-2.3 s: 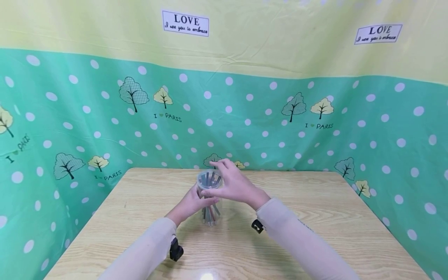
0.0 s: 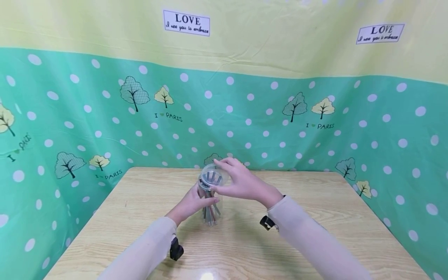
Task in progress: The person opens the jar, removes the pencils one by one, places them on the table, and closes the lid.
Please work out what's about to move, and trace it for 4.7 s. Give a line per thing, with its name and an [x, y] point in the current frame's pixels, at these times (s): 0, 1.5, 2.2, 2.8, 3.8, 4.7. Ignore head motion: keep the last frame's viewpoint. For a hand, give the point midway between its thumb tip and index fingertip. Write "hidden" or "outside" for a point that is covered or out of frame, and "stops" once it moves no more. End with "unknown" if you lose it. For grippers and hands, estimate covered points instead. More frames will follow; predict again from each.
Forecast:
clear round plastic lid: [214, 175] [213, 229] [214, 241] [213, 245] stops
right hand: [210, 176] [210, 232] [208, 242] [209, 247] [211, 237] [219, 202]

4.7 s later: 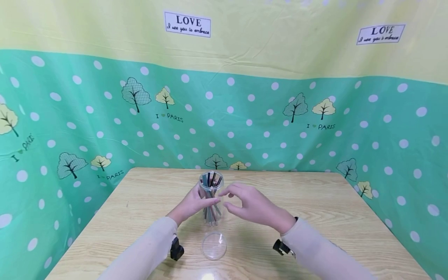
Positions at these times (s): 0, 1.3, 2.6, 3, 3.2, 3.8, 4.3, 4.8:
black and gold striped pencil: hidden [213, 199] [213, 191] [218, 179] [220, 175] [232, 157] [240, 161] [242, 173]
right hand: [219, 202] [208, 184] [217, 165] [225, 153] [229, 148] [243, 132] [247, 129] [245, 139]

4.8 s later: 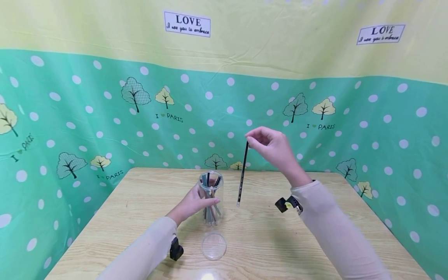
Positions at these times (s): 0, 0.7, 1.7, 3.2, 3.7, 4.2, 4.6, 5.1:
black and gold striped pencil: [242, 173] [239, 202] [244, 230] stops
right hand: [245, 139] [236, 168] [239, 201] [240, 204] [238, 195] [233, 184] [227, 178] [218, 178]

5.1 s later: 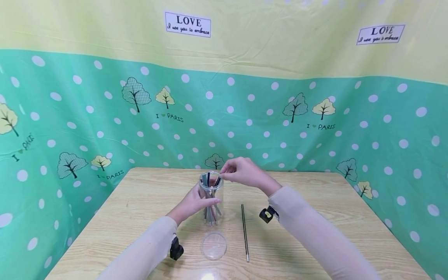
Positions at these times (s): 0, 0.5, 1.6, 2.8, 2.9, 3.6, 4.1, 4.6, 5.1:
dark blue striped pencil: hidden [212, 200] [213, 196] [223, 170] [225, 167] [240, 152] [249, 163] [250, 183] [251, 200]
right hand: [218, 177] [214, 179] [217, 174] [232, 143] [235, 141] [251, 127] [254, 134] [251, 149] [248, 166]

